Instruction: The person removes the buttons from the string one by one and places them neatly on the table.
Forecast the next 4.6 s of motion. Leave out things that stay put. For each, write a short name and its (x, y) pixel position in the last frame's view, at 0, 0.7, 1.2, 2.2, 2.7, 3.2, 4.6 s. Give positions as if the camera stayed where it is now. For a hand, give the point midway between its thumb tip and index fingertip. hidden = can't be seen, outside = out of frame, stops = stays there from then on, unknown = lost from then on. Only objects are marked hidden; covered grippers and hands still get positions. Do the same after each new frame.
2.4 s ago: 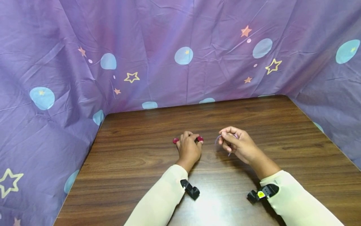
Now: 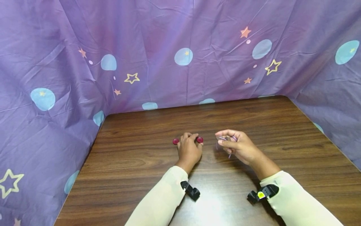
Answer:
translucent gray button: (219, 139) (218, 139) (218, 140) (214, 141) (212, 144) (210, 146) (205, 151)
light purple string: (225, 139) (224, 139) (224, 140) (223, 141) (221, 143) (220, 145) (214, 149)
left hand: (205, 138) (203, 136) (203, 134) (209, 141) (210, 146) (209, 150) (210, 152)
right hand: (221, 138) (220, 140) (220, 139) (219, 141) (216, 144) (215, 146) (211, 152)

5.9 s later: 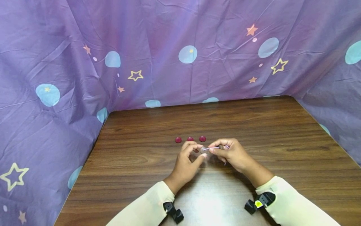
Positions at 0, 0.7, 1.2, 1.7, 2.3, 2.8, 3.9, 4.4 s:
translucent gray button: (204, 150) (198, 146) (192, 145) (187, 144) (181, 144) (179, 145) stops
light purple string: (215, 148) (214, 147) (213, 146) (217, 146) (220, 141) (218, 142) stops
left hand: (210, 151) (205, 147) (199, 146) (193, 144) (187, 144) (185, 144) stops
right hand: (214, 149) (215, 147) (215, 147) (215, 146) (217, 139) stops

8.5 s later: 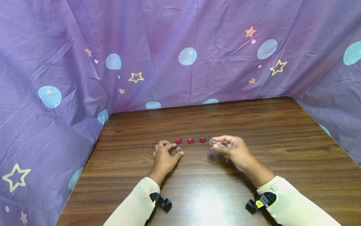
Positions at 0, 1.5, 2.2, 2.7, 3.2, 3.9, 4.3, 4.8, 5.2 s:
left hand: (185, 148) (194, 145) (203, 146) (206, 146) (212, 144) stops

